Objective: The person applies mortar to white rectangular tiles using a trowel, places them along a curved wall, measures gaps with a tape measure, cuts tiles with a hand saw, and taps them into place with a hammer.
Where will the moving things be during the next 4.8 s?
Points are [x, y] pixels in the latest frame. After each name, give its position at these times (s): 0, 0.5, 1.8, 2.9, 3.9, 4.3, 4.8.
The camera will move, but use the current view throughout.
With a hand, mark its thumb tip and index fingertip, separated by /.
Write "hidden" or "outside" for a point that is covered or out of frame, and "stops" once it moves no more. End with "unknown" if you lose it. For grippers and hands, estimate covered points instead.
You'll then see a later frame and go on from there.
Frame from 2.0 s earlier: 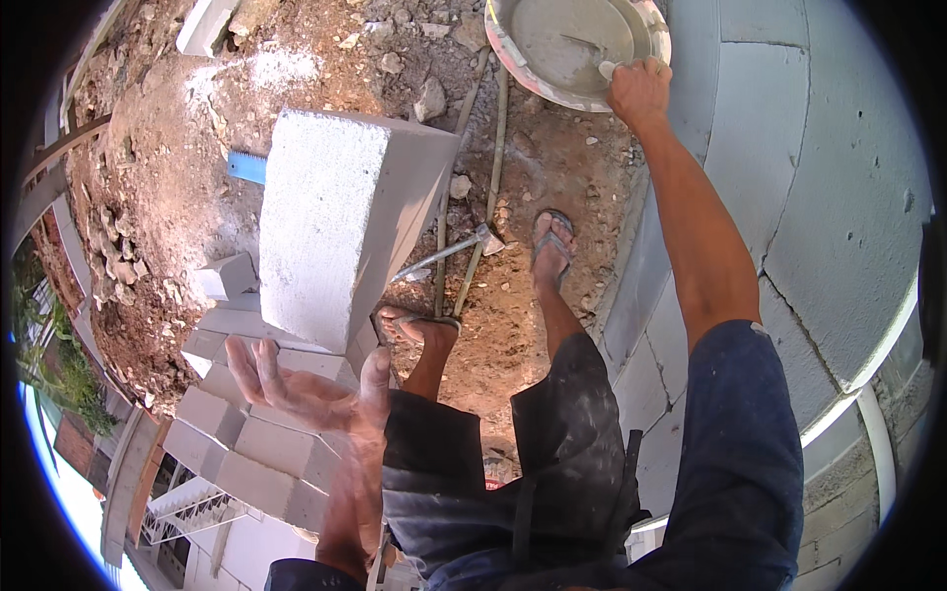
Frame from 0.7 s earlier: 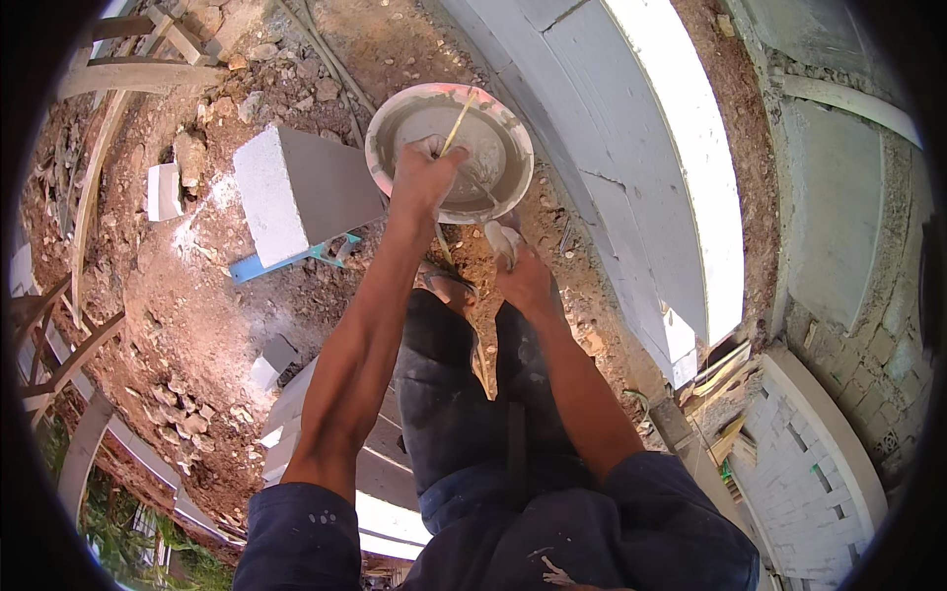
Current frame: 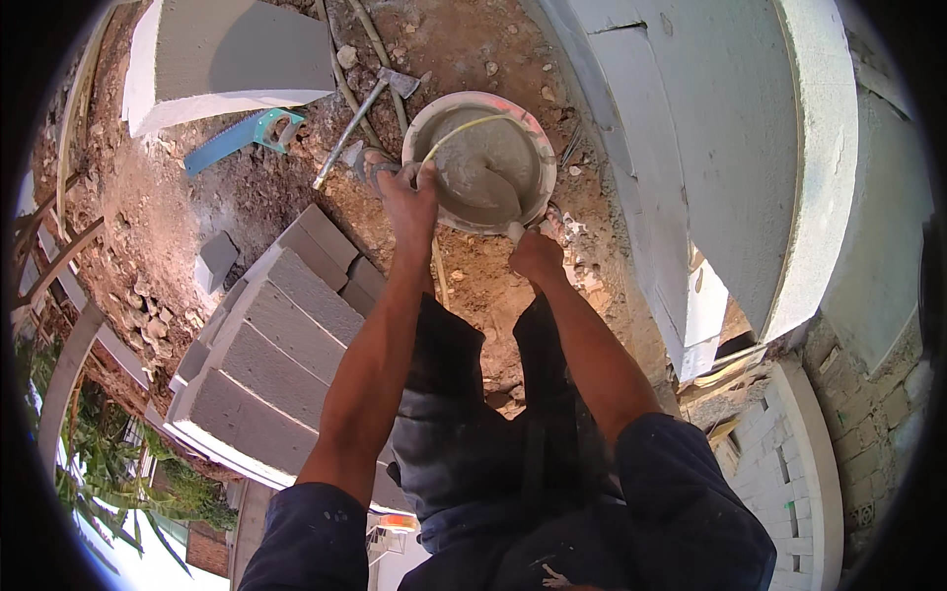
mortar trowel: [505, 201] [498, 163] [726, 280] [568, 221] [581, 279] [696, 344] [718, 314]
left hand: [428, 166]/[419, 174] [485, 405]/[464, 384] [488, 403]/[474, 385] stops
right hand: [513, 251]/[531, 232] [504, 207]/[516, 197] [694, 340]/[708, 326] [525, 260]/[543, 254] [592, 333]/[585, 323] [680, 384]/[691, 381] [692, 358]/[704, 350]

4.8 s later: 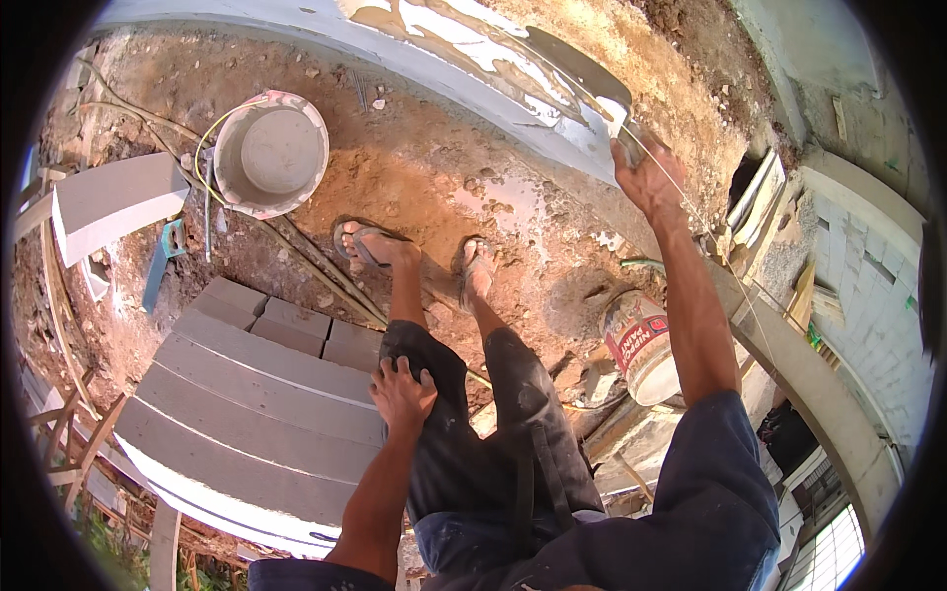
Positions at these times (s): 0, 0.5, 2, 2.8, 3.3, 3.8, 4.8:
mortar trowel: [586, 77] [514, 94] [555, 129] [638, 144] [521, 192] [296, 153] [308, 144]
left hand: [421, 374]/[402, 365] [425, 374]/[405, 362] [418, 372]/[400, 360] [423, 377]/[403, 366] [430, 380]/[409, 367] [421, 367]/[406, 358] [100, 226]/[87, 259]
right hand: [612, 150]/[627, 134] [478, 151]/[509, 146] [590, 213]/[599, 202] [655, 204]/[668, 195] [488, 232]/[516, 229] [340, 177]/[353, 156] [343, 165]/[343, 147]

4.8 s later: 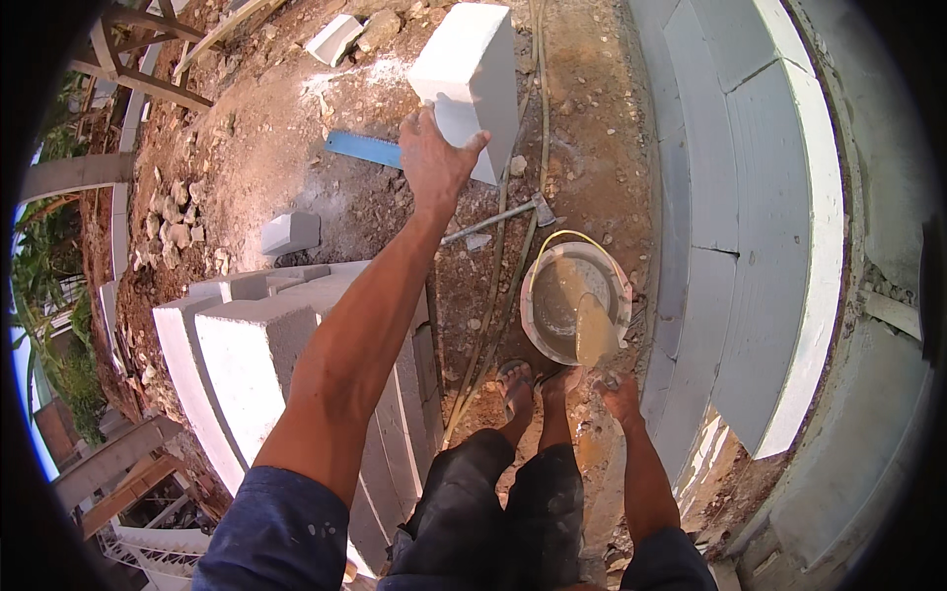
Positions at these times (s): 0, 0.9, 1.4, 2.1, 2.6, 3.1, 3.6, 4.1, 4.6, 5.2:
mortar trowel: [596, 340] [607, 345] [652, 272] [593, 69] [640, 102] [576, 327] [596, 343] [620, 98] [640, 139] [615, 160]
white rectangular concrete block: [471, 81] [499, 108] [559, 113] [558, 99] [555, 102] [554, 126] [540, 147] [554, 108] [528, 117] [515, 118]
left hand: [483, 143]/[427, 115] [454, 134]/[479, 67] [549, 119]/[542, 55] [538, 127]/[494, 50] [521, 132]/[495, 60] [508, 132]/[488, 60] [510, 134]/[482, 56] [513, 139]/[490, 65] [479, 156]/[452, 82] [469, 156]/[441, 83]
right hand: [596, 387]/[604, 372] [592, 385]/[597, 381] [647, 328]/[652, 321] [648, 98]/[653, 84] [645, 169]/[657, 151] [579, 359]/[593, 345] [600, 383]/[599, 379] [678, 147]/[685, 135] [667, 180]/[667, 157] [593, 219]/[610, 203]

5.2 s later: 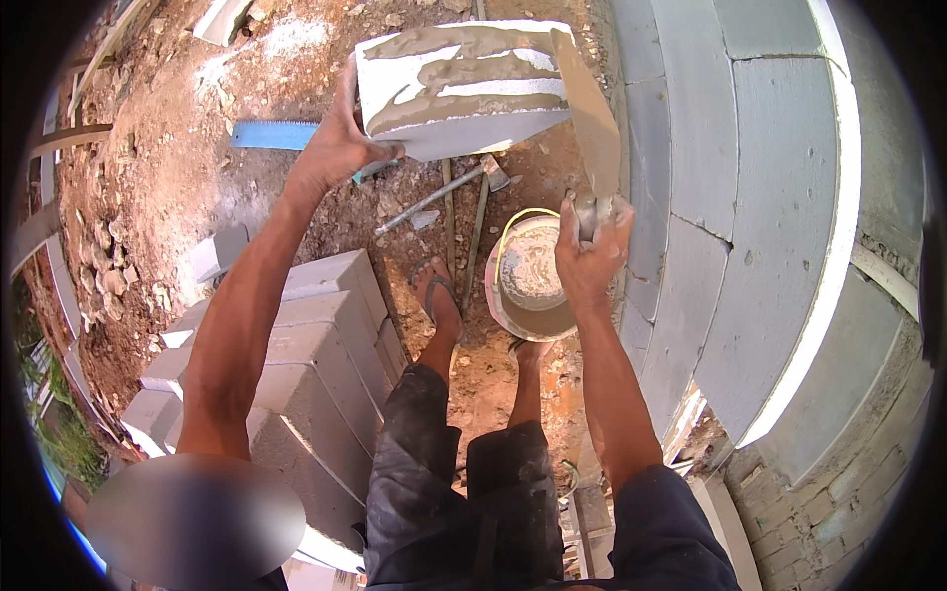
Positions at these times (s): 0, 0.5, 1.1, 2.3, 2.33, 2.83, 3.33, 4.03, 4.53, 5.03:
mortar trowel: [593, 130] [621, 194] [568, 299] [555, 306] stops
white rectangular concrete block: [463, 90] [462, 86] [462, 86] [372, 128] [374, 131] [359, 223] [444, 511] outside [709, 515] [695, 482]
left hand: [405, 152]/[353, 54] [406, 150]/[359, 53] [408, 151]/[361, 56] [357, 153]/[365, 142] [356, 151]/[365, 141] [369, 227]/[390, 211] [453, 412]/[466, 386] [575, 555]/[572, 530] outside/[341, 588] outside
right hand: [572, 213]/[593, 193] [547, 276]/[558, 253] [541, 352]/[554, 348] [456, 180]/[480, 121] [457, 181]/[481, 122] [454, 264]/[507, 135] [462, 555]/[546, 472] outside/[757, 582] [695, 509]/[743, 487] [676, 469]/[723, 446]

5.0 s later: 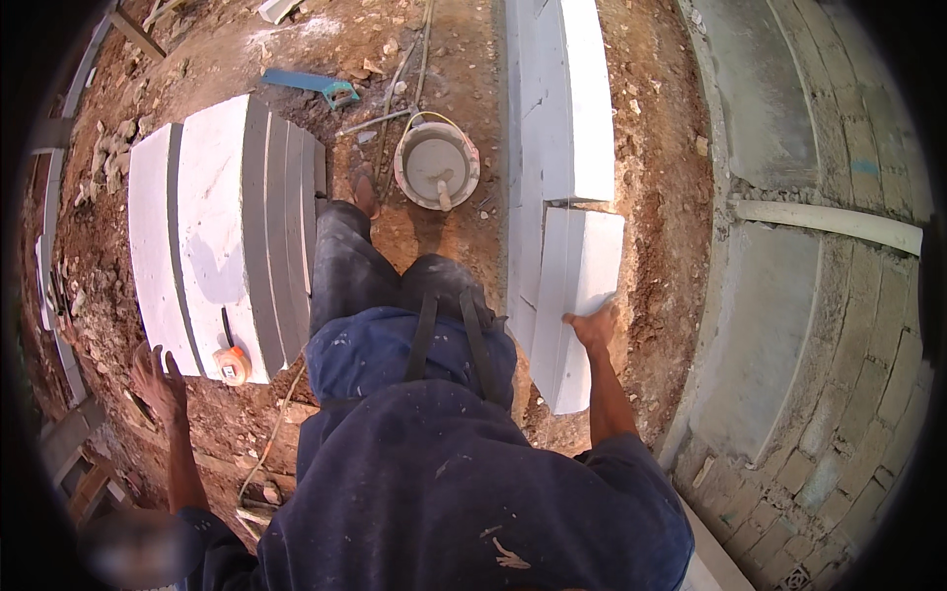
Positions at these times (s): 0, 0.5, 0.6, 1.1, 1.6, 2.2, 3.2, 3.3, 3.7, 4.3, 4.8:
metal-handled hatchet hammer: [379, 121] [379, 121] [379, 121] [379, 121] [379, 121] [379, 121] [423, 172] [447, 195] [526, 265] [532, 353] [514, 363]
left hand: [160, 353]/[153, 346] [178, 381]/[170, 373] [180, 382]/[171, 374] [176, 366]/[168, 358] [206, 312]/[196, 300] [359, 249]/[347, 223] [350, 237]/[346, 215] [356, 235]/[354, 214] [387, 226]/[385, 220] [508, 210]/[511, 206] [594, 214]/[604, 203]
right hand: [565, 320]/[614, 300] [563, 308]/[614, 285] [564, 308]/[615, 285] [562, 307]/[614, 287] [558, 298]/[614, 284] [378, 172]/[381, 178] [411, 218]/[421, 224] [439, 227]/[453, 238] [507, 289]/[514, 310] [504, 360]/[494, 375] [499, 381]/[484, 384]

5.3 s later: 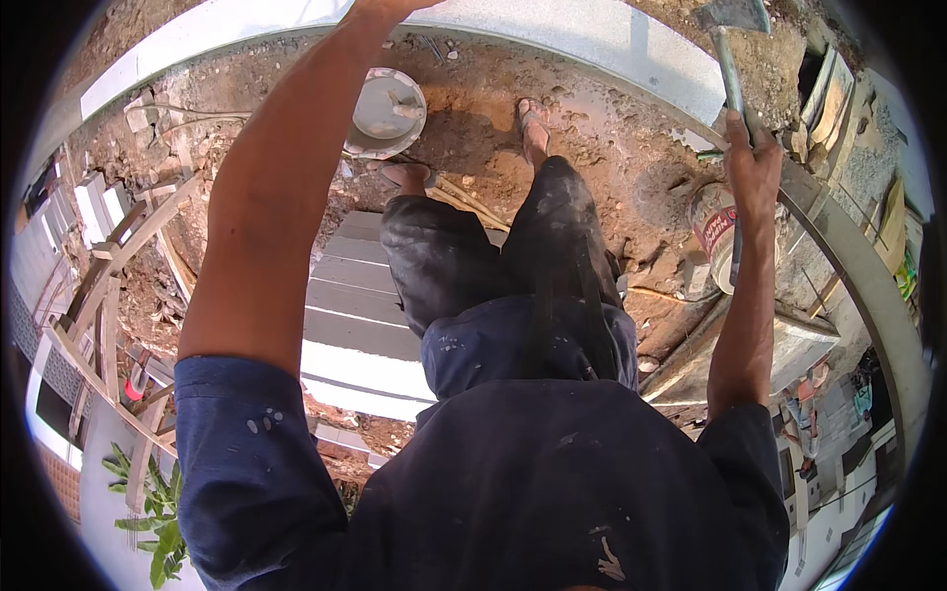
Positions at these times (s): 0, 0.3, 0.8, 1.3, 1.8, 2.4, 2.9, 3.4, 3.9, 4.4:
metal-handled hatchet hammer: [731, 66] hidden hidden hidden [716, 30] [671, 23] outside [706, 53] [561, 78] [537, 93]
right hand: [732, 113]/[736, 104] outside outside outside [730, 36]/[731, 43] [712, 44]/[721, 53] outside [688, 88]/[687, 87] [547, 112]/[555, 114] [541, 146]/[548, 154]

